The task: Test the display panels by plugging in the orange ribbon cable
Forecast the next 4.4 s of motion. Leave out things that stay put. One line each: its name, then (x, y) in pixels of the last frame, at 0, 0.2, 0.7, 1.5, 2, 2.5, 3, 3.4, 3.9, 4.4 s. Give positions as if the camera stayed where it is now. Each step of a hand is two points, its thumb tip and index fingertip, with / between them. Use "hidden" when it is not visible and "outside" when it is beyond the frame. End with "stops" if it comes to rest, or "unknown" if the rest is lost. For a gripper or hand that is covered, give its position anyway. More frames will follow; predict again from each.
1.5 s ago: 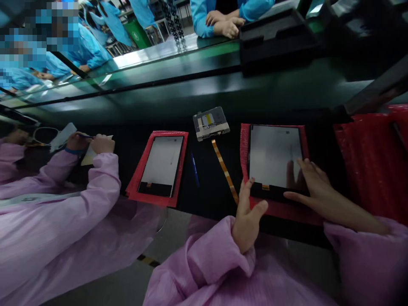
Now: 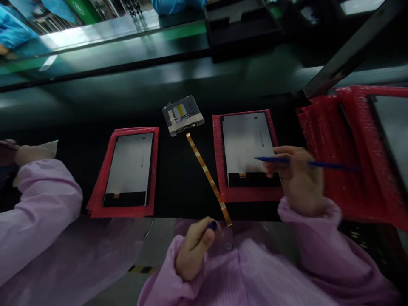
display panel: (248, 148) (248, 148) (248, 148) (248, 148) (248, 148) (248, 148) (248, 148) (253, 150) (233, 172) (219, 164)
orange ribbon cable: (209, 178) (209, 178) (209, 178) (209, 178) (209, 178) (209, 178) (210, 177) (206, 180) (164, 183) (208, 165)
blue marker pen: (306, 163) (285, 172) (280, 171) (265, 204) (255, 213) (164, 166) stops
red bubble-wrap sleeve: (250, 194) (250, 194) (250, 194) (250, 194) (250, 194) (250, 194) (250, 194) (258, 194) (240, 217) (233, 219)
right hand: (298, 152)/(282, 158) (255, 165)/(260, 167) (255, 164)/(261, 174) (240, 205)/(248, 212) (232, 223)/(238, 224) (279, 170)/(280, 167) (281, 158)/(280, 159) (280, 155)/(289, 146) (251, 176)/(262, 162) (212, 199)/(208, 194)

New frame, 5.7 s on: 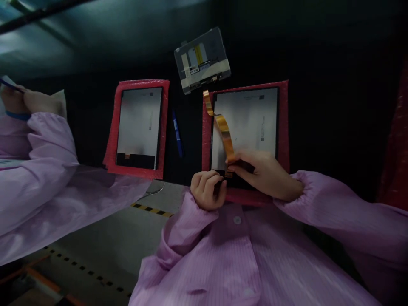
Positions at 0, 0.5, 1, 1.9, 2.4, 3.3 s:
orange ribbon cable: (222, 128) (221, 132) (218, 132) (219, 132) (219, 133) (218, 142)
left hand: (223, 181)/(224, 179) (221, 184)/(224, 180) (221, 184)/(225, 180) (227, 191)/(229, 180) (225, 187)/(229, 175) (178, 83)/(179, 68)
right hand: (231, 166)/(226, 166) (230, 170)/(232, 173) (231, 171)/(231, 176) (231, 171)/(230, 177) (231, 170)/(229, 174) (259, 129)/(250, 131)

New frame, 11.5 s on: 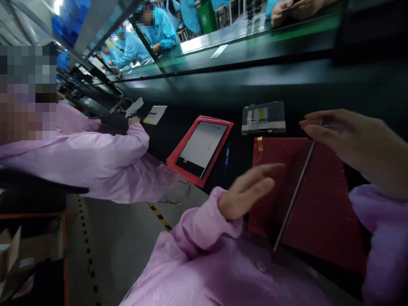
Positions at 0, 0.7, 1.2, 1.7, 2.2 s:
display panel: (296, 192) (286, 194) (300, 199) (311, 202) (304, 195)
orange ribbon cable: (259, 146) (259, 146) (259, 146) (259, 146) (278, 181)
left hand: (273, 174)/(283, 161) (247, 128)/(247, 120) (238, 196)/(245, 194) (252, 208)/(257, 190) (265, 225)/(265, 199)

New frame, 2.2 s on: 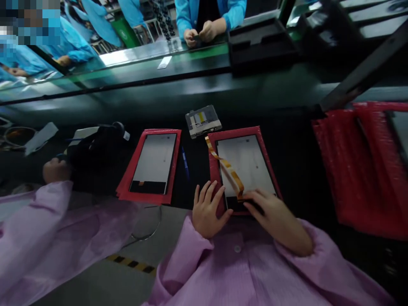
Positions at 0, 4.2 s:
display panel: (400, 134) (245, 175)
red bubble-wrap sleeve: (384, 140) (193, 183)
left hand: (231, 208)/(225, 187) (205, 201)/(202, 188)
right hand: (247, 200)/(243, 200) (279, 171)/(257, 160)

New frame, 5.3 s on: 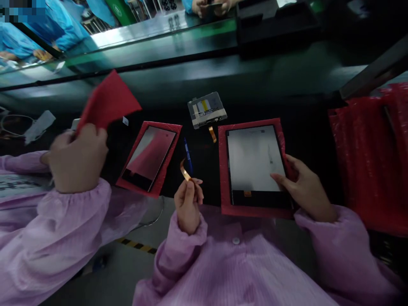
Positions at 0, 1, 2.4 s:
orange ribbon cable: (185, 168) (235, 152) (229, 159)
red bubble-wrap sleeve: (224, 174) (224, 164) (224, 164)
left hand: (194, 182)/(203, 185) (240, 201)/(245, 195) (243, 203)/(245, 198)
right hand: (274, 171)/(284, 154) (247, 184)/(245, 184) (247, 189)/(244, 194)

